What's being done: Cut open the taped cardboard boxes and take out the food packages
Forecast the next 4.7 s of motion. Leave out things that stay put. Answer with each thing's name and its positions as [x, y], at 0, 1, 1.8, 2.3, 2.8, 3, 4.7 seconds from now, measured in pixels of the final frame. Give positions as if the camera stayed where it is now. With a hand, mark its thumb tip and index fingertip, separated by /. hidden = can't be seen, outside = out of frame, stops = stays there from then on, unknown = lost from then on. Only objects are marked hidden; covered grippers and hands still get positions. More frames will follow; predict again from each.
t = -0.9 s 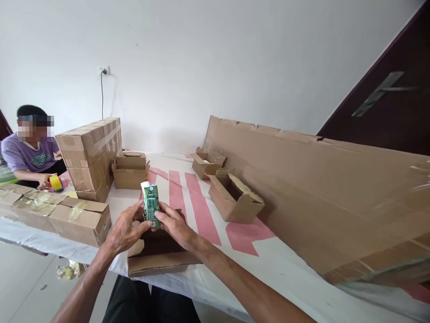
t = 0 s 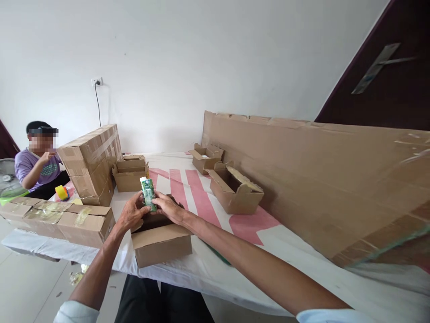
small cardboard box: [160, 239] [160, 239] [149, 207] [131, 192] [134, 186] stops
green drink carton: [148, 195] [146, 172] hidden hidden hidden hidden hidden
cardboard box with a tape strip: [86, 224] [86, 224] [86, 224] [86, 224] [86, 224] [115, 225] [175, 237]
left hand: [150, 208]/[150, 192] [142, 182]/[146, 170] [132, 171]/[132, 169] [144, 210]/[134, 190] [171, 237]/[168, 225] [162, 257]/[164, 245] [148, 236]/[148, 227]
right hand: [150, 202]/[143, 194] [174, 199]/[173, 182] [163, 186]/[164, 189] [150, 175]/[148, 177] [125, 222]/[122, 199] [127, 236]/[119, 207] [220, 257]/[222, 257]

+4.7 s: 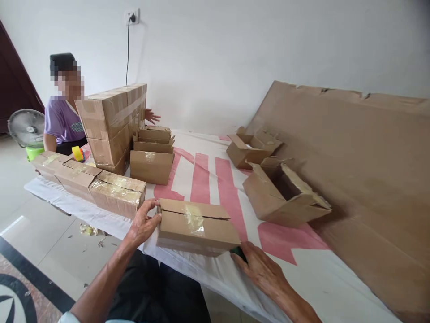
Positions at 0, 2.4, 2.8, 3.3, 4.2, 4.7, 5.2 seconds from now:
cardboard box with a tape strip: [195, 228] [204, 232] [199, 233] [198, 233] [206, 221] stops
red and white snack bag: hidden [204, 225] [195, 225] [200, 213] [177, 176] [175, 168] [168, 145]
green utility knife: [239, 253] [255, 251] [260, 256] [269, 265] stops
left hand: [159, 216]/[161, 206] [177, 248]/[173, 193] [171, 244]/[169, 191] [172, 241]/[167, 192] [137, 174]/[166, 176] [161, 186]/[155, 154] [160, 164]/[156, 144]
right hand: [233, 253]/[235, 253] [250, 246]/[245, 239] [202, 229]/[202, 222] [219, 208]/[215, 218] [216, 177]/[202, 176] [194, 166]/[188, 150] [179, 150]/[181, 136]

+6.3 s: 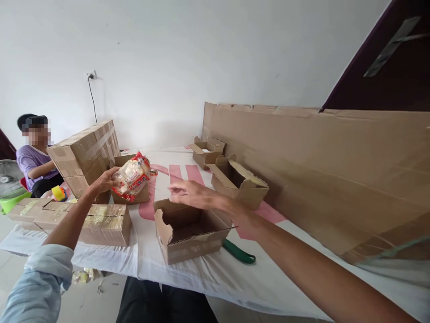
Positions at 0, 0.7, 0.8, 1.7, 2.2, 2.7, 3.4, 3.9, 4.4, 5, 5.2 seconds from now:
small cardboard box: [131, 195] [130, 175] [129, 175] [134, 153] stops
cardboard box with a tape strip: [191, 231] [191, 231] [191, 228] [190, 226] [189, 226] [172, 209] [134, 172] stops
red and white snack bag: [132, 176] [139, 196] [139, 196] [140, 168] [140, 164] [147, 162] stops
heavily taped cardboard box: [104, 224] [104, 224] [104, 224] [104, 224] [104, 224] [104, 224] [104, 224] [104, 224] [104, 224] [154, 236] [154, 236]
green utility knife: [238, 252] hidden hidden hidden hidden hidden [226, 236] [225, 240] [225, 241] [225, 238] [210, 231]
left hand: [122, 187]/[125, 174] [128, 205]/[129, 191] [127, 203]/[129, 191] [135, 171]/[133, 164] [141, 166]/[135, 157] [171, 232]/[177, 222] [128, 175]/[131, 176] [129, 181]/[130, 171] unknown
right hand: [170, 200]/[166, 193] [214, 254]/[199, 231] [216, 245]/[205, 236] unknown

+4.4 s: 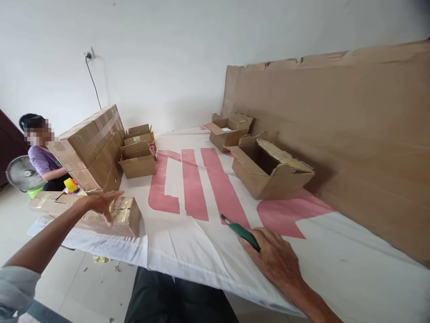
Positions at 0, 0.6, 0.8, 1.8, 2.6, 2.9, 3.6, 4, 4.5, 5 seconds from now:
heavily taped cardboard box: [117, 216] [158, 233] [155, 232] [151, 238] [153, 232] [152, 233] [156, 234] [157, 232] [160, 232] [160, 230]
green utility knife: [243, 233] [243, 231] [225, 226] [168, 223] [221, 210] [240, 240] [242, 245] stops
right hand: [242, 237]/[245, 235] [242, 235]/[245, 237] [224, 229]/[222, 231] [170, 222]/[168, 224] [220, 212]/[223, 214] [241, 243]/[243, 239] unknown

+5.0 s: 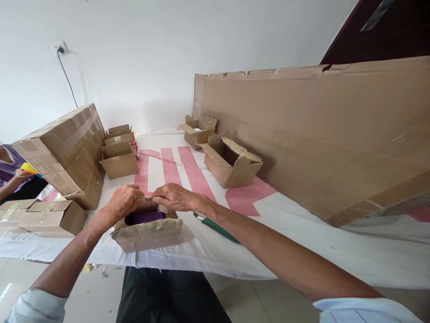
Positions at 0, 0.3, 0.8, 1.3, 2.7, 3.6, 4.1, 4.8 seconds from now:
heavily taped cardboard box: [148, 226] [148, 226] [148, 224] [146, 223] [146, 224] [148, 227] [161, 229] [156, 232]
purple packet: [146, 217] [146, 217] [146, 217] [146, 217] [146, 217] [144, 224] [152, 230] [149, 231]
left hand: [143, 198]/[142, 205] [144, 196]/[142, 203] [147, 199]/[144, 202] [140, 191]/[143, 196] [137, 221]/[134, 217] [123, 232]/[116, 215] [126, 238]/[119, 217] [124, 237]/[114, 219]

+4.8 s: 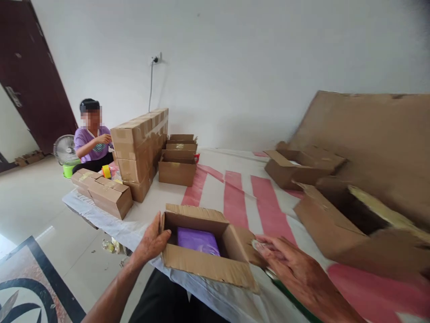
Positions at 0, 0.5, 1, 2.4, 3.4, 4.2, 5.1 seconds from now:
purple packet: [198, 242] [200, 245] [198, 249] [201, 232] [196, 196] [196, 203] [199, 200]
left hand: [168, 233]/[161, 212] [162, 215]/[165, 220] [167, 221]/[167, 219] [179, 245]/[174, 217] [185, 197]/[185, 190] [190, 198]/[189, 188] [184, 199]/[182, 193]

